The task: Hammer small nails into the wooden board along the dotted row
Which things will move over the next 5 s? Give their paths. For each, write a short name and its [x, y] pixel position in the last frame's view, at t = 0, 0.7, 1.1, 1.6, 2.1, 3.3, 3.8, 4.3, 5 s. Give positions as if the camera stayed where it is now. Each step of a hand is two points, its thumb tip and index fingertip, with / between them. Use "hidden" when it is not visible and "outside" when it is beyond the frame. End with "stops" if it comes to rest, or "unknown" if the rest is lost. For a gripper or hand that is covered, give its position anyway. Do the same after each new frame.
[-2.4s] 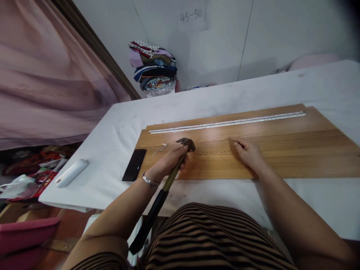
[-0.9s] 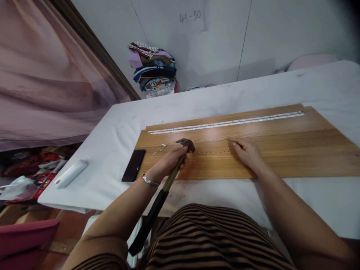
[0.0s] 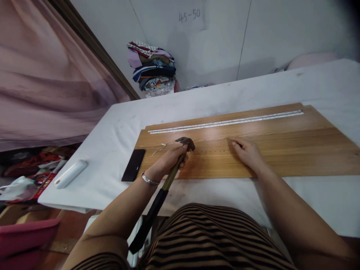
claw hammer with yellow and black handle: [163, 191] [163, 191] [164, 191] [163, 191] [164, 191] [234, 175] [231, 198] [221, 195] [220, 194]
left hand: [188, 145]/[190, 151] [188, 145]/[189, 152] [188, 146]/[190, 153] [188, 145]/[190, 152] [189, 146]/[189, 152] [215, 131]/[216, 131] [180, 145]/[182, 146] [181, 147]/[184, 148] [181, 147]/[184, 147]
right hand: [233, 143]/[227, 141] [233, 143]/[227, 140] [233, 143]/[227, 140] [233, 143]/[227, 141] [232, 144]/[227, 142] [211, 152]/[211, 138] [205, 167]/[207, 164] [197, 165]/[202, 163] [196, 165]/[202, 162]

